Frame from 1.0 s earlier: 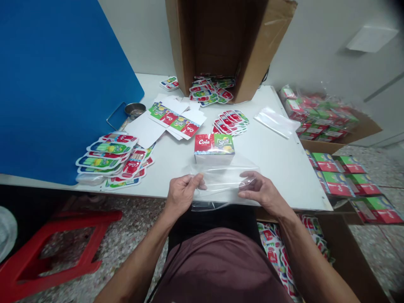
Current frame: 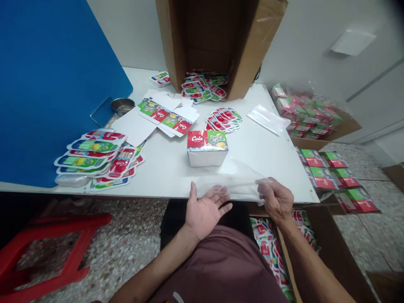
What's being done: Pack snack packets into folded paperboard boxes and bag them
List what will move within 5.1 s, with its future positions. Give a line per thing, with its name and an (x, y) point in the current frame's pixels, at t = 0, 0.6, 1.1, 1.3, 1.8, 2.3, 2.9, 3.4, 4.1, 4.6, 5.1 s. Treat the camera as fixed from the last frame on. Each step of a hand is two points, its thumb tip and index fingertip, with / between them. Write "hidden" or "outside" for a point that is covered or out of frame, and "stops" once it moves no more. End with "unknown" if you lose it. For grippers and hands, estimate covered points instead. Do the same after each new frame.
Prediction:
clear plastic bag: (229, 182) (232, 179) (227, 189) (225, 192) (220, 207) (209, 188) (202, 172) (207, 172) (213, 147) (209, 143) (209, 147)
left hand: (196, 181)/(220, 185) (199, 183)/(198, 187) (201, 185)/(206, 188) (201, 188)/(204, 191) (199, 184)/(205, 190) (189, 168)/(194, 168) (186, 132)/(188, 131) (189, 129)/(190, 131) (187, 154)/(191, 157) (196, 158)/(193, 139) (199, 166)/(192, 140)
right hand: (262, 185)/(255, 187) (258, 187)/(254, 185) (269, 179)/(247, 175) (261, 181)/(255, 176) (253, 172)/(250, 167) (238, 161)/(240, 153) (230, 134)/(234, 131) (223, 126)/(227, 125) (217, 143)/(221, 141) (225, 157)/(226, 126) (220, 162)/(219, 139)

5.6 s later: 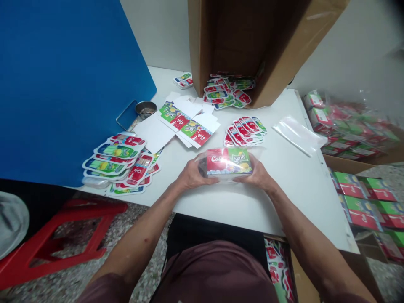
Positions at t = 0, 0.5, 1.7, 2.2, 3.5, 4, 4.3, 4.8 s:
clear plastic bag: (229, 163) (230, 165) (226, 156) (229, 165) (241, 160) (242, 170) (231, 180) (239, 180)
red and green Cola/Sprite box: (229, 163) (230, 165) (224, 154) (226, 163) (239, 167) (240, 180) stops
left hand: (219, 182)/(214, 154) (218, 187)/(212, 150) (213, 158)/(220, 157) (232, 177)/(236, 170) (219, 139)/(223, 141) (223, 140)/(227, 141) (224, 140)/(229, 143) (227, 153)/(237, 144)

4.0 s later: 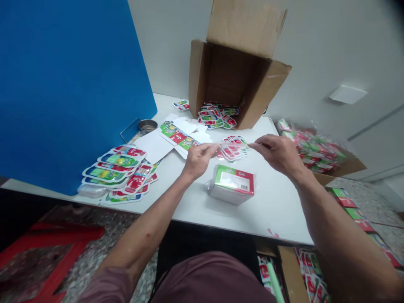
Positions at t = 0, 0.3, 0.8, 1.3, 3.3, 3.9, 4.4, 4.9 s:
clear plastic bag: (232, 173) (225, 179) (230, 180) (230, 180) (234, 180) stops
left hand: (219, 148)/(221, 150) (219, 147)/(223, 150) (221, 156)/(228, 151) (219, 154)/(223, 161) (218, 161)/(216, 146) (214, 164)/(216, 153) (208, 164)/(213, 151) (205, 166)/(218, 160)
right hand: (252, 144)/(255, 147) (233, 161)/(228, 157) (224, 152)/(221, 150) (223, 152)/(221, 154) (282, 257)/(278, 252) (286, 273)/(288, 283) (290, 275)/(296, 281) (294, 178)/(273, 205)

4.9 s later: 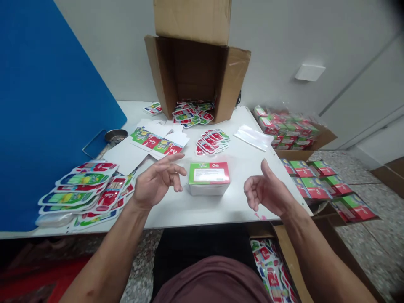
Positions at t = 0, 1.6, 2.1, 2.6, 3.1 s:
clear plastic bag: (210, 175) (209, 173) (210, 172) (209, 199) (214, 190)
red and green Cola/Sprite box: (210, 178) (209, 172) (210, 172) (210, 198) (215, 191)
left hand: (168, 167)/(184, 158) (189, 179)/(187, 181) (189, 168)/(190, 168) (188, 188)/(181, 179) (197, 194)/(189, 178)
right hand: (261, 160)/(246, 190) (231, 174)/(234, 179) (224, 166)/(223, 166) (233, 176)/(232, 170) (222, 189)/(225, 177)

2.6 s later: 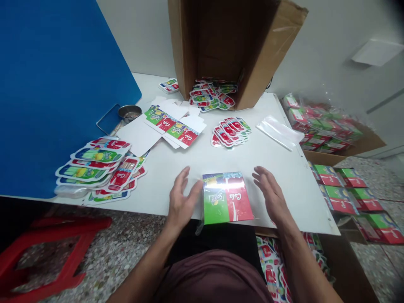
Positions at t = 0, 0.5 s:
clear plastic bag: (225, 199) (233, 190)
red and green Cola/Sprite box: (226, 199) (233, 192)
left hand: (203, 183)/(195, 171) (213, 193)/(204, 171)
right hand: (256, 178)/(253, 169) (242, 191)/(245, 175)

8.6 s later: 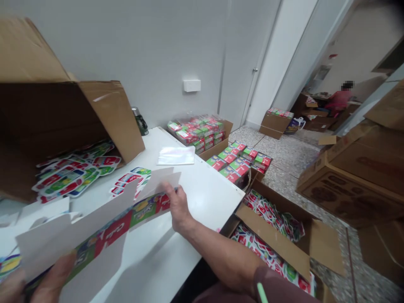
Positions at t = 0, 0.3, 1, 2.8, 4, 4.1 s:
printed paperboard box blank: (104, 234) (125, 230) (103, 234) (139, 266) (140, 274) (142, 274)
right hand: (165, 184)/(165, 183) (162, 185)/(162, 186) (149, 197)/(146, 188) unknown

